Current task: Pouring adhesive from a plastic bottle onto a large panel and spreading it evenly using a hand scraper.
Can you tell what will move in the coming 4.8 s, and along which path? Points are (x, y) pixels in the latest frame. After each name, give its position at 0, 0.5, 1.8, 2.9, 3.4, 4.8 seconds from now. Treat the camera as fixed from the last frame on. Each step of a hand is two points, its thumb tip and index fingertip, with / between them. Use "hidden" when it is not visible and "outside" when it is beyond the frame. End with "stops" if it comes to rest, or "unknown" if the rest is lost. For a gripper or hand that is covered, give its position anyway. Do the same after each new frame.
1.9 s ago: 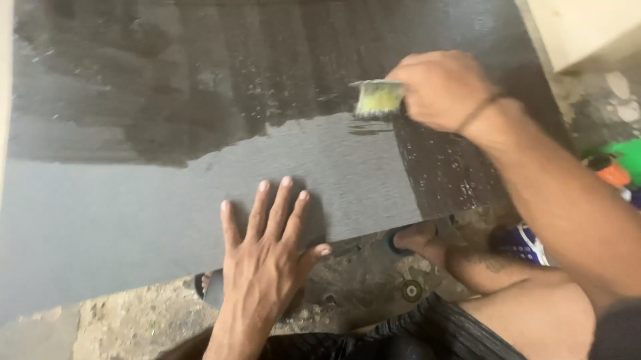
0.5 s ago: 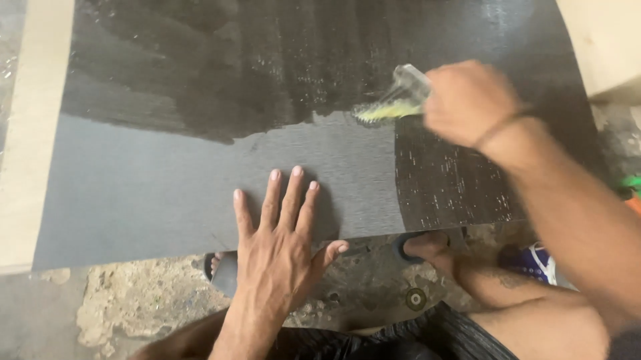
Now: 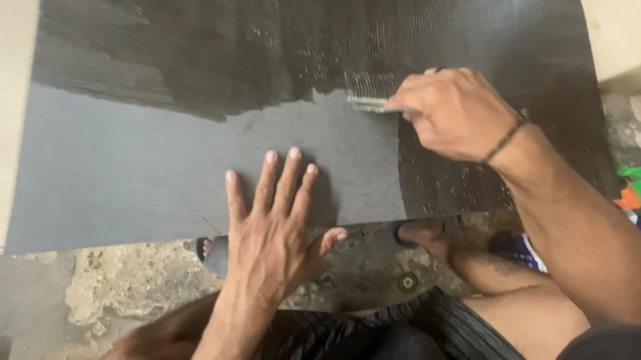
metal hand scraper: (379, 104) (394, 246) (345, 196) (281, 91) (292, 240) (205, 296)
large dark grey laminate panel: (311, 90) (311, 90) (311, 90) (311, 90) (311, 90) (246, 104)
left hand: (345, 232)/(310, 167) (307, 248)/(267, 167) (271, 243)/(221, 169) (263, 240)/(217, 172) (228, 250)/(177, 178) (129, 264)/(106, 197)
right hand: (409, 106)/(385, 112) (452, 222)/(413, 246) (376, 189)/(351, 211) (299, 82)/(295, 94) (324, 233)/(307, 252) (229, 274)/(219, 286)

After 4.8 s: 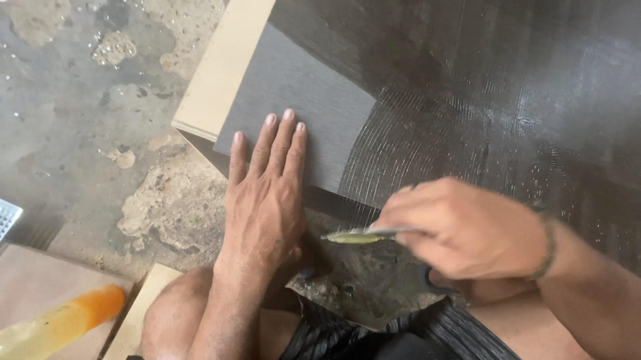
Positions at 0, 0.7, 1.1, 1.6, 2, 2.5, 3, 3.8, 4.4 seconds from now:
metal hand scraper: (369, 235) outside outside outside outside (193, 1) (195, 19) (128, 65) (238, 32)
large dark grey laminate panel: (481, 95) (435, 52) (412, 38) (340, 24) (330, 35) stops
left hand: (280, 187)/(300, 124) (319, 211)/(253, 101) (298, 182)/(231, 88) (296, 182)/(239, 95) (297, 181)/(240, 110) (302, 183)/(238, 129) (296, 186)/(235, 128) (308, 190)/(242, 147) (306, 195)/(246, 146)
right hand: (401, 225)/(384, 232) outside/(358, 25) outside/(281, 1) outside/(261, 1) outside (245, 16)/(252, 24) (226, 25)/(235, 44) (173, 76)/(183, 98) (264, 38)/(270, 55)

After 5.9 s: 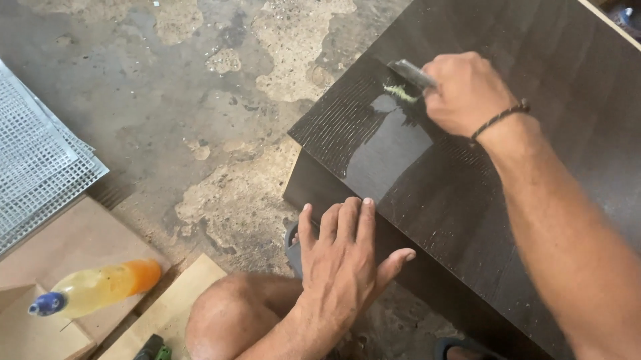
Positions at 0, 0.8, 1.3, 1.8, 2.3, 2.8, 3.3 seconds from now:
metal hand scraper: (409, 80) (356, 199) (416, 128) (442, 135) (379, 221) (409, 144) (399, 190)
left hand: (415, 249)/(367, 202) (294, 154)/(287, 127) (294, 162)/(285, 130) stops
right hand: (442, 84)/(443, 99) (392, 200)/(368, 200) (450, 130)/(428, 132) (478, 125)/(456, 128) (417, 214)/(387, 222) (449, 141)/(420, 147) (436, 169)/(416, 192)

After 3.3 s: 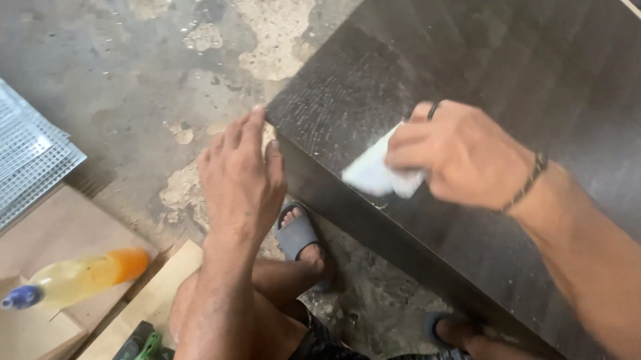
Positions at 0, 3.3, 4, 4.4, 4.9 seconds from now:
metal hand scraper: (383, 168) (623, 267) (514, 80) (491, 88) (424, 93)
plastic bottle of yellow adhesive with blue cap: (80, 279) outside (293, 93) (313, 65) (1, 181)
left hand: (275, 141)/(258, 105) (426, 58)/(446, 30) (344, 103)/(381, 38) (322, 85)/outside (45, 158)/outside
right hand: (421, 144)/(400, 169) (634, 262)/(619, 286) (504, 105)/(511, 95) (497, 105)/(492, 83) (456, 108)/(455, 111)

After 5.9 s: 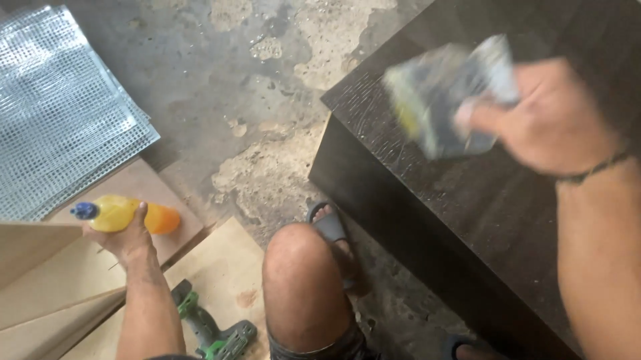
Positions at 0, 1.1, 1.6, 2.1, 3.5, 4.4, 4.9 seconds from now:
metal hand scraper: (449, 98) (471, 84) (400, 88) (389, 78) (594, 286) (412, 148) outside
left hand: (143, 204)/(91, 219) (325, 192)/(304, 160) (364, 205)/(360, 175) (380, 218)/(377, 185) (413, 216)/(405, 191) (422, 231)/(411, 200) (332, 185)/(323, 186)
right hand: (456, 119)/(465, 123) (505, 84)/(474, 82) (418, 99)/(429, 116) (394, 100)/(408, 109) (608, 290)/(593, 295) (431, 146)/(430, 160) outside

